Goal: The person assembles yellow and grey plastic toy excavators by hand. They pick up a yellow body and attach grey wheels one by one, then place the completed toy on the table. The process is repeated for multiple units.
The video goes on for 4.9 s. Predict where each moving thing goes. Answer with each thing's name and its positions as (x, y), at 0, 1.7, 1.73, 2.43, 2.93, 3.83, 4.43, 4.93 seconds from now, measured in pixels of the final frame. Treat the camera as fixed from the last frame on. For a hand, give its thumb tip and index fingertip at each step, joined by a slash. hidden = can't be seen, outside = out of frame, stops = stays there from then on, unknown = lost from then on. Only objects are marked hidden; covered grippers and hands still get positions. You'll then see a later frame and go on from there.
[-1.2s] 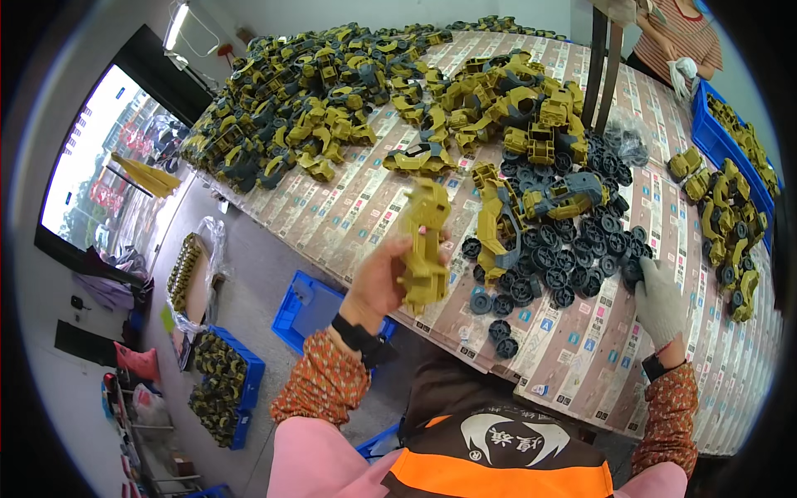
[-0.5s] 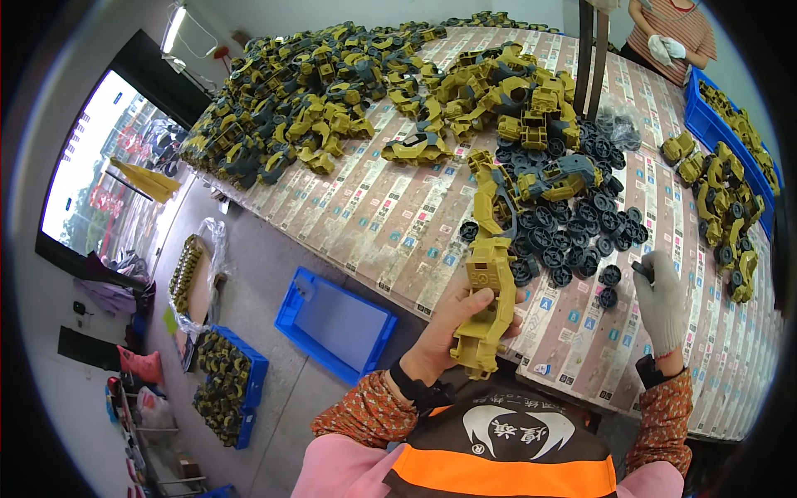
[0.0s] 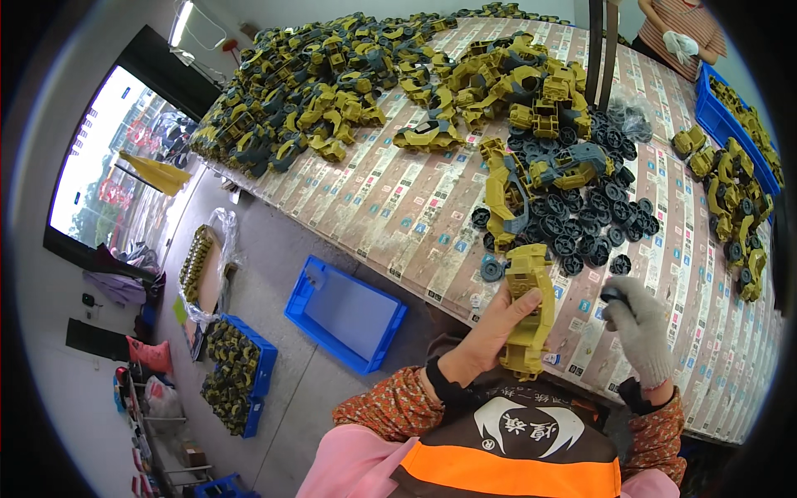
yellow toy vehicle body: (528, 311) (544, 336) (545, 336) (518, 307) (522, 304) (552, 338) (542, 313) (535, 328)
grey toy wheel: (611, 295) hidden hidden (537, 256) (540, 256) hidden hidden hidden
grey toy wheel: (620, 287) (620, 287) (620, 287) (598, 307) (558, 333) hidden hidden hidden
grey toy wheel: (620, 265) (620, 265) (620, 265) (620, 265) (620, 265) (620, 265) (620, 265) (614, 285)
left hand: (535, 290)/(538, 281) (557, 343)/(543, 316) (557, 343)/(544, 317) (522, 286)/(529, 284) (532, 291)/(527, 274) (557, 343)/(560, 304) (508, 271)/(527, 265) (539, 297)/(540, 282)
right hand: (615, 304)/(609, 289) (577, 333)/(576, 305) (578, 330)/(577, 306) (594, 314)/(597, 303) (558, 347)/(561, 325) (593, 331)/(596, 294) (623, 286)/(628, 271) (615, 293)/(609, 285)

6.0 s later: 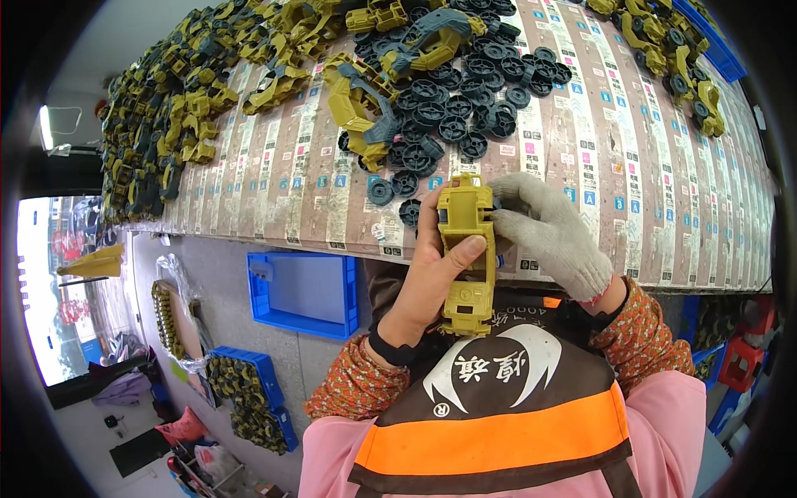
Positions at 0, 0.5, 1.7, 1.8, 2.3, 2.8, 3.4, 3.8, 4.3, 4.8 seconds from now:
yellow toy vehicle body: (467, 254) (473, 245) (473, 247) (480, 250) (491, 257) (437, 234) (428, 217) (429, 216) (450, 199) (701, 101)
grey toy wheel: (497, 204) hidden (500, 212) (494, 209) (470, 197) (448, 187) (426, 165) (429, 165) (581, 95) (682, 66)
grey toy wheel: hidden hidden (506, 122) (506, 122) (506, 122) (493, 122) (494, 239) (491, 248) (610, 189) (686, 147)
left hand: (480, 238)/(450, 183) (492, 246)/(448, 185) (486, 252)/(448, 193) (494, 259)/(455, 194) (498, 274)/(471, 203) (441, 210)/(420, 182) (416, 188)/(413, 176) (432, 193)/(383, 164) (464, 189)/(395, 158) (419, 189)/(403, 153)
right hand: (501, 213)/(487, 197) (502, 218)/(495, 208) (510, 225)/(503, 212) (512, 230)/(505, 217) (518, 249)/(508, 234) (511, 124)/(510, 111) (501, 252)/(491, 226) (503, 268)/(495, 240) (491, 277)/(503, 218) (690, 145)/(684, 137)

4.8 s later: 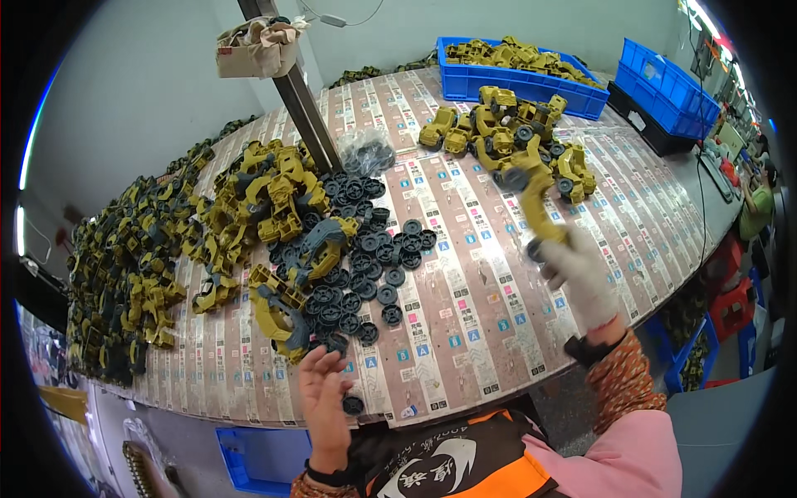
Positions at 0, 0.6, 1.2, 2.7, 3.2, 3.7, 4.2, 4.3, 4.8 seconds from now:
yellow toy vehicle body: (538, 202) (556, 169) stops
yellow toy vehicle body: hidden (147, 342) (156, 329) (159, 322) (170, 332) (170, 332) hidden hidden hidden
yellow toy vehicle body: hidden hidden hidden hidden hidden hidden (257, 203) (264, 183) (226, 188)
left hand: (333, 375)/(317, 349) (236, 392)/(231, 380) (179, 324)/(167, 328) (195, 317)/(183, 306) (216, 247)/(206, 231) (279, 200)/(274, 180) (263, 224)/(259, 222) (275, 198)/(266, 191) (234, 205)/(216, 193)
right hand: (543, 245)/(544, 235) (553, 162)/(554, 148) (472, 369)/(457, 340) (473, 360)/(465, 339) (474, 366)/(463, 342) (472, 370)/(460, 345) (470, 375)/(458, 348) stops

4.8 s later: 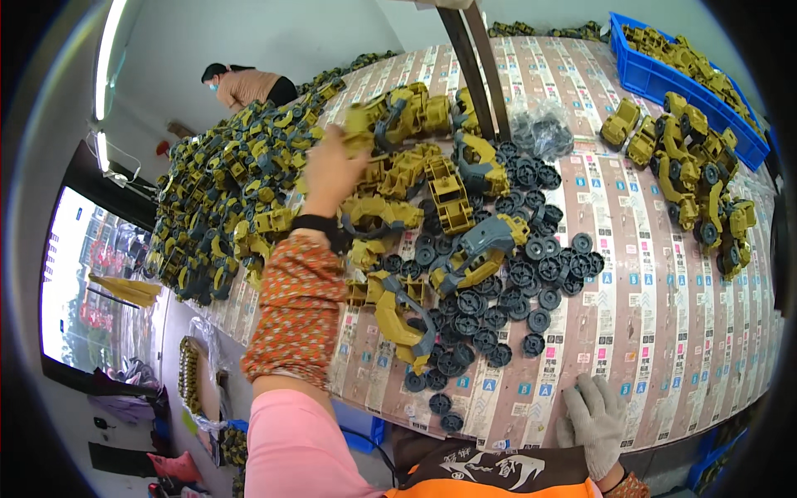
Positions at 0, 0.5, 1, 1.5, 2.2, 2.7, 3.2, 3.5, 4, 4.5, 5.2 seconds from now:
yellow and grey toy vehicle body: (478, 253) (478, 253) (449, 202) (443, 415) (504, 412) (504, 414) (499, 420) (498, 415) (511, 408) (515, 407) (499, 416)
grey toy wheel: hidden hidden hidden hidden (570, 375) (544, 402) (560, 388) (561, 388) (552, 387) hidden hidden
left hand: (364, 153)/(341, 135) (381, 218)/(368, 183) (459, 202)/(443, 179) (408, 411)/(460, 391) (487, 408)/(525, 396) (505, 419)/(503, 383) (483, 418)/(517, 386) (489, 421)/(513, 387) (526, 437)/(492, 375) (520, 431)/(498, 383) (519, 450)/(479, 378)
right hand: (567, 424)/(573, 394) (574, 417)/(578, 388) (569, 415)/(575, 390) (574, 282)/(565, 269) (578, 380)/(576, 356) (547, 411)/(550, 389) (566, 395)/(569, 374) (567, 395)/(570, 375) (553, 398)/(556, 378) (542, 415)/(542, 393) (538, 426)/(532, 400)

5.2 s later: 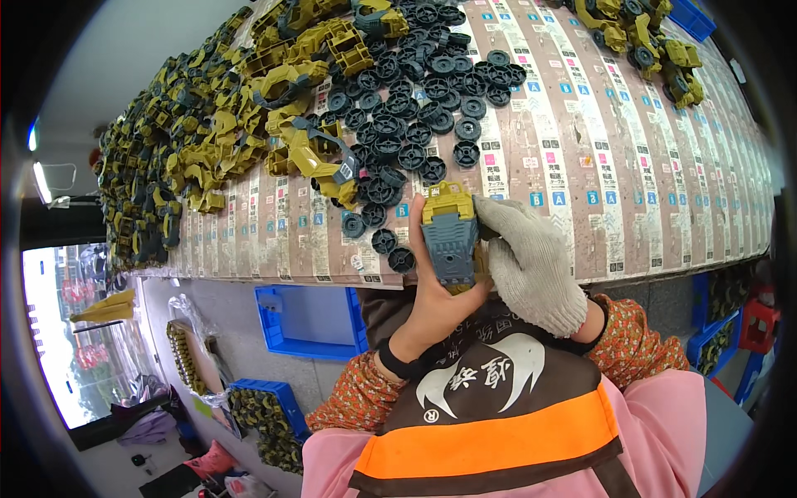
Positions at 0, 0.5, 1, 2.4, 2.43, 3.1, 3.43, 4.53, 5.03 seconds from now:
yellow and grey toy vehicle body: (451, 237) (436, 233) (403, 233) (429, 217) (438, 212) (457, 171) (488, 249) (377, 258) (394, 268)
grey toy wheel: (466, 153) (466, 153) (477, 166) hidden hidden hidden hidden (341, 228) hidden
grey toy wheel: hidden hidden hidden hidden hidden hidden hidden (418, 155) (421, 178)
left hand: (489, 281)/(418, 201) (470, 258)/(400, 188) (396, 230)/(403, 209) (472, 243)/(364, 197) (479, 245)/(376, 194) (499, 241)/(405, 151) (491, 302)/(463, 210) (330, 251)/(375, 225) (364, 258)/(392, 231)
right hand: (501, 240)/(481, 204) (480, 188)/(463, 177) (484, 160)/(476, 145) (479, 272)/(472, 256) (484, 274)/(478, 255) (511, 198)/(499, 173) (519, 275)/(474, 190) (419, 159)/(423, 140) (430, 176)/(432, 162)

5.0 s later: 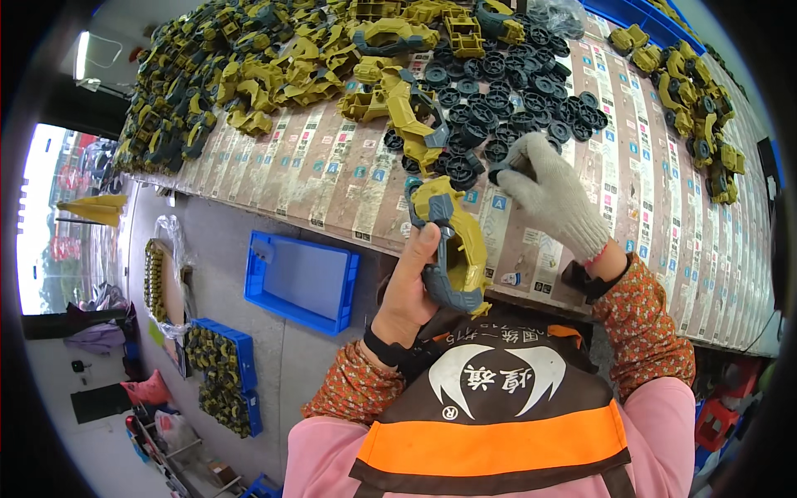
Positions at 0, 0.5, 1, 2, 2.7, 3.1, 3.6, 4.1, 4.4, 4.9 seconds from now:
yellow and grey toy vehicle body: (450, 247) (471, 245) (483, 236) (534, 244) (509, 207) (526, 224) (543, 246) (457, 208) (442, 204) (454, 202)
grey toy wheel: (501, 173) (497, 203) (513, 212) (547, 231) hidden hidden hidden hidden hidden hidden
grey toy wheel: hidden (525, 176) (525, 176) (525, 176) (525, 176) (525, 176) (525, 176) (520, 178) (519, 192) (508, 232)
left hand: (428, 226)/(455, 211) (489, 245)/(449, 191) (498, 260)/(457, 192) (521, 280)/(525, 180) (462, 200)/(462, 169) (462, 192)/(483, 187) (515, 290)/(500, 241) (446, 238)/(471, 203) (430, 226)/(455, 194) (483, 240)/(456, 191)
right hand: (510, 175)/(514, 163) (506, 218)/(502, 187) (523, 239)/(513, 207) (530, 276)/(531, 208) (573, 210)/(543, 200) (584, 202)/(552, 212) (576, 206)/(559, 204) (523, 172)/(531, 158) (516, 197)/(526, 180) (516, 246)/(513, 221)

